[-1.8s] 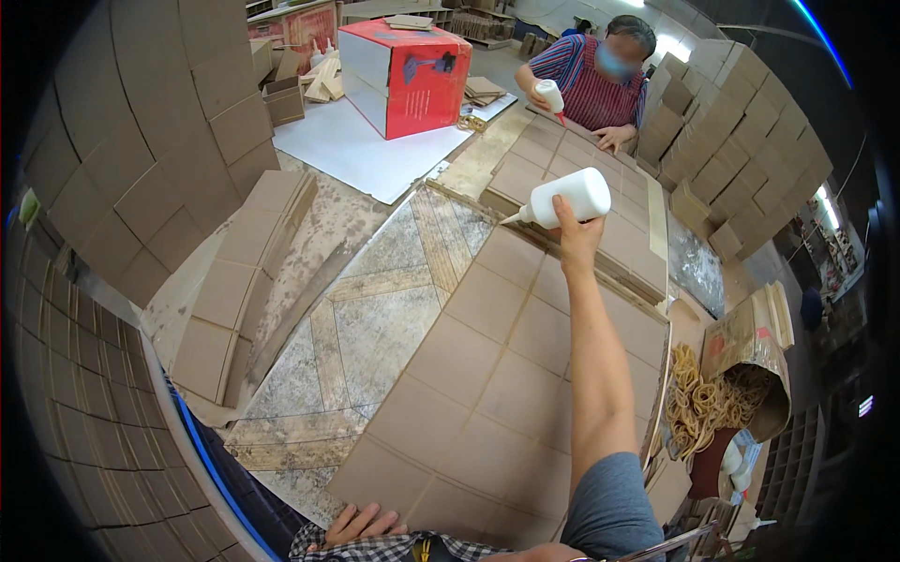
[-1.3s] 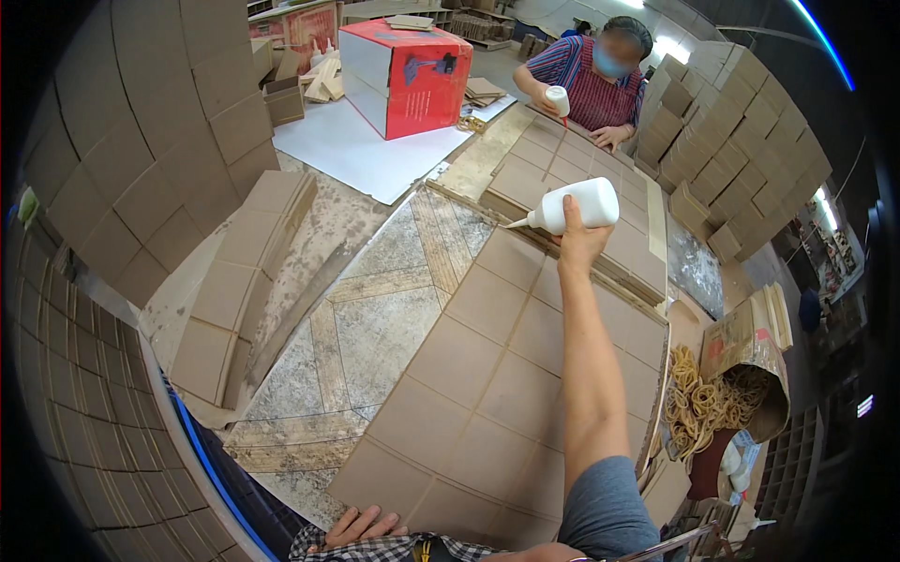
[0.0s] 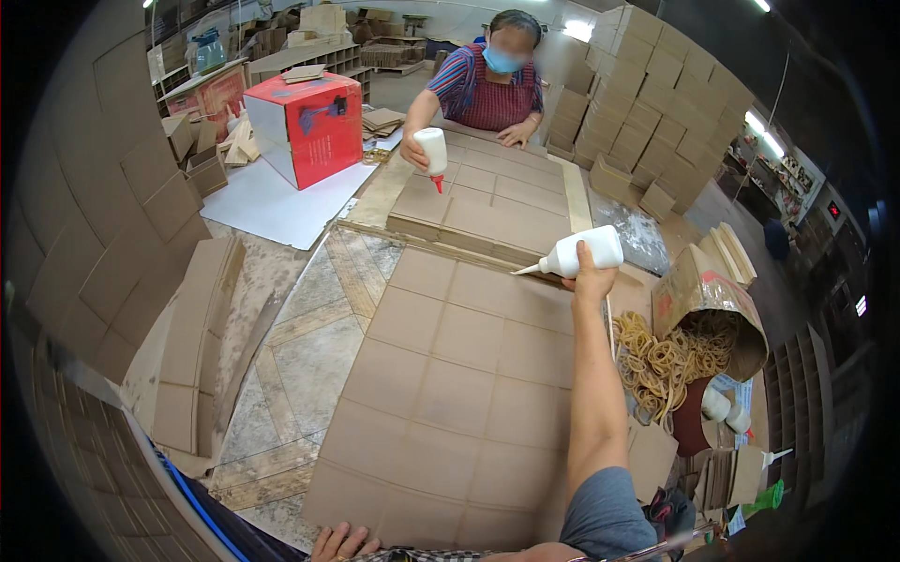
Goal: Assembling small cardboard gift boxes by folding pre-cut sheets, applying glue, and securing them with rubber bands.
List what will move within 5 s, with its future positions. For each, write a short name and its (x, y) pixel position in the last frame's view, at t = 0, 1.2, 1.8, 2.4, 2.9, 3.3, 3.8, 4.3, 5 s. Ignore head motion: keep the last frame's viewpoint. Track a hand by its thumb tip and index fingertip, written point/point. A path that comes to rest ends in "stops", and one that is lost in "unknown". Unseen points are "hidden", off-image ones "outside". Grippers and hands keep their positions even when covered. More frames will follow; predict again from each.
white plastic glue bottle: (584, 251) (666, 280) (547, 356) (532, 352) (471, 237) (451, 237) (455, 235) (508, 249) (615, 288)
left hand: (366, 557)/(370, 539) (358, 548)/(361, 535) (485, 457)/(502, 412) (477, 472)/(498, 446) (378, 551)/(379, 542) (374, 547)/(380, 539) (372, 548)/(380, 540) (370, 549)/(376, 540) (365, 550)/(363, 538)
right hand: (581, 243)/(600, 246) (658, 268)/(683, 273) (588, 361)/(549, 336) (542, 353)/(538, 331) (460, 248)/(484, 227) (435, 249)/(461, 227) (440, 244)/(466, 223) (496, 252)/(518, 238) (609, 290)/(625, 279)

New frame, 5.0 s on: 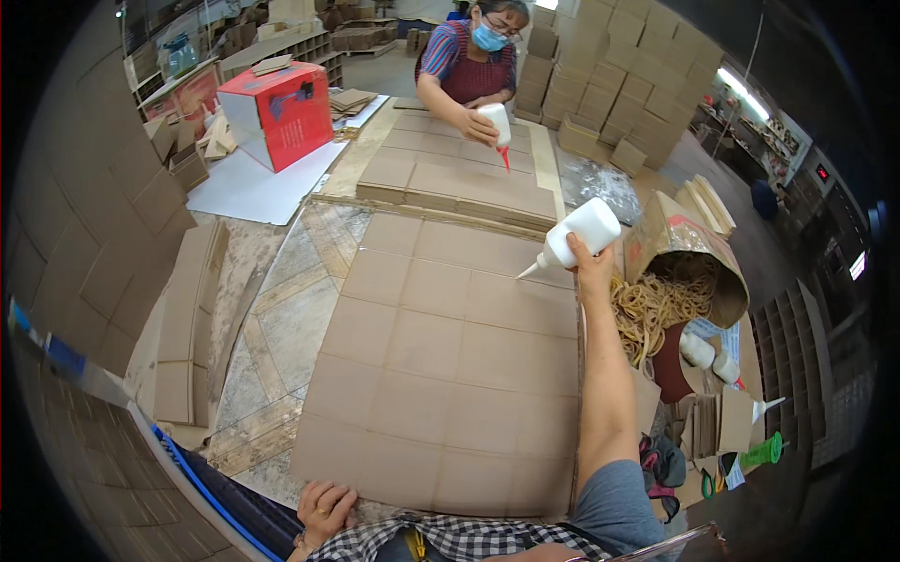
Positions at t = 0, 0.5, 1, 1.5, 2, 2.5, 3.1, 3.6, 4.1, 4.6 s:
white plastic glue bottle: (579, 233) (621, 244) (429, 248) (389, 248) (453, 253) (567, 275) (636, 298) (458, 318) (367, 314) (410, 317)
right hand: (572, 235)/(590, 225) (610, 249)/(638, 239) (413, 256)/(446, 233) (369, 260)/(407, 229) (435, 262)/(468, 238) (554, 282)/(575, 266) (624, 305)/(648, 288) (441, 331)/(467, 303) (347, 334)/(378, 297) (391, 335)/(421, 303)

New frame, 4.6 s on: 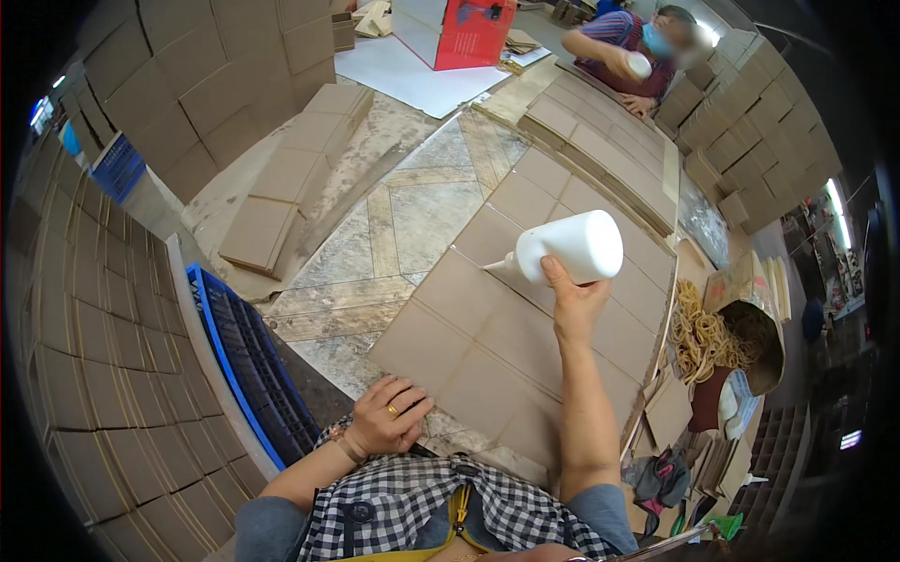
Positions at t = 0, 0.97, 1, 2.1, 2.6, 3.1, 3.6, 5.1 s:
white plastic glue bottle: (565, 249) (697, 368) (699, 371) (503, 298) (548, 317) (634, 389) (686, 438) (690, 244)
right hand: (546, 257)/(576, 241) (683, 373)/(698, 363) (687, 376)/(702, 365) (476, 313)/(508, 288) (524, 332)/(557, 308) (615, 402)/(646, 377) (672, 447)/(689, 435) (679, 230)/(706, 256)

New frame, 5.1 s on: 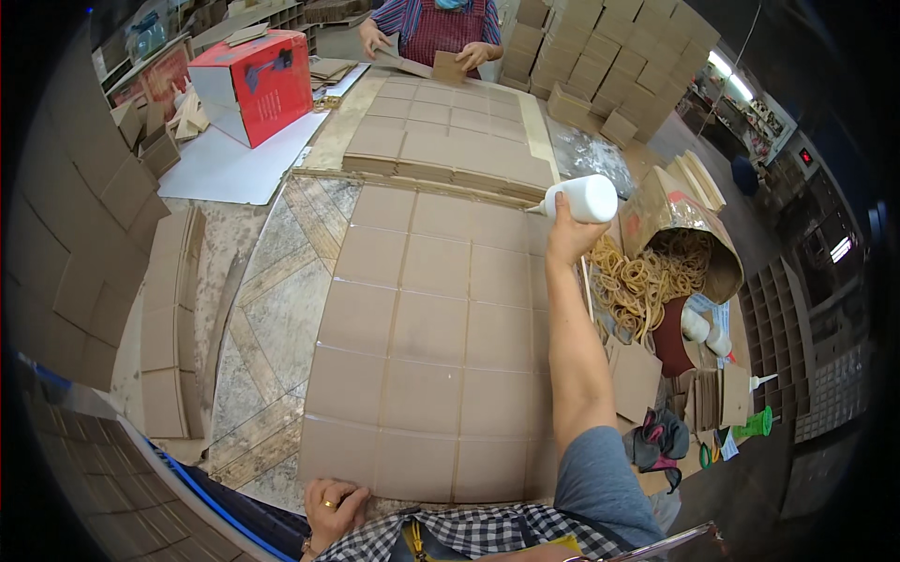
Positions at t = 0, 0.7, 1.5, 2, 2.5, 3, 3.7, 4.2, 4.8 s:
white plastic glue bottle: (578, 200) (584, 222) (607, 406) (593, 518) (646, 493) (557, 233) (523, 180) (529, 211) (540, 305)
right hand: (559, 192)/(602, 202) (564, 217)/(607, 216) (582, 412)/(626, 393) (562, 525)/(604, 505) (622, 500)/(657, 477) (534, 234)/(572, 222) (500, 181)/(547, 172) (509, 215)/(553, 200) (515, 314)/(559, 288)

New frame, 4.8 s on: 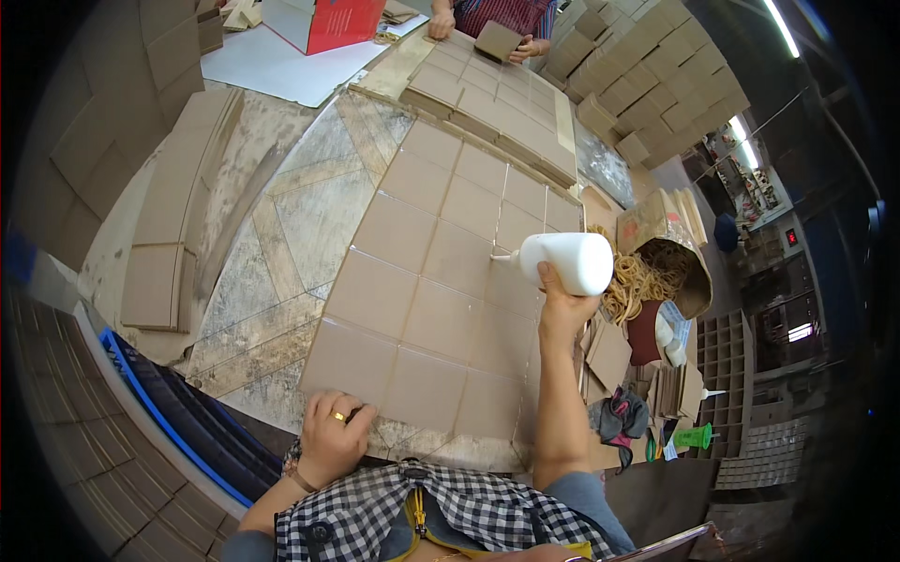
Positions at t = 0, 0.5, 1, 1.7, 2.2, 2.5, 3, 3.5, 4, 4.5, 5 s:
white plastic glue bottle: (562, 261) (555, 352) (543, 439) (580, 446) (566, 391) (560, 400) (580, 387) (567, 318) (569, 371) (564, 196) (584, 242)
right hand: (542, 263)/(580, 252) (526, 357)/(564, 337) (507, 445)/(540, 424) (562, 462)/(594, 432) (543, 399)/(576, 378) (535, 406)/(570, 386) (553, 395)/(586, 374) (544, 321)/(578, 307) (547, 378)/(583, 351) (553, 190)/(579, 190) (568, 234)/(607, 234)

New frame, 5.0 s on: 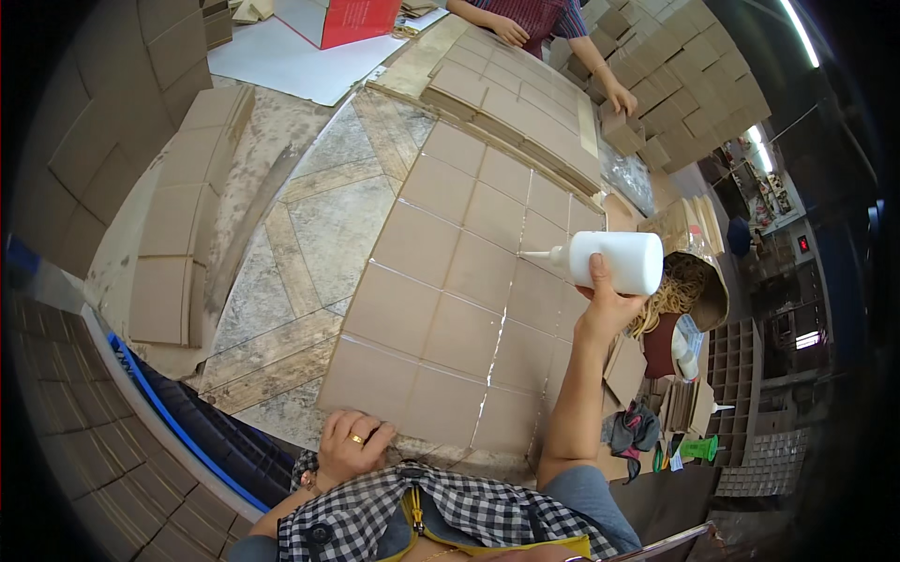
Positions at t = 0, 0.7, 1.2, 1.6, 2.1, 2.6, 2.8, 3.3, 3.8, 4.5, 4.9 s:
white plastic glue bottle: (612, 261) (596, 254) (593, 296) (603, 187) (555, 141) (548, 131) (549, 128) (543, 136) (546, 173) (540, 252) (532, 300)
right hand: (597, 253)/(634, 253) (575, 248)/(622, 245) (579, 297)/(619, 278) (588, 179)/(622, 183) (540, 134)/(583, 140) (531, 123)/(575, 132) (530, 121)/(572, 129) (525, 135)/(570, 133) (525, 171)/(572, 168) (517, 251)/(576, 239) (504, 301)/(556, 279)

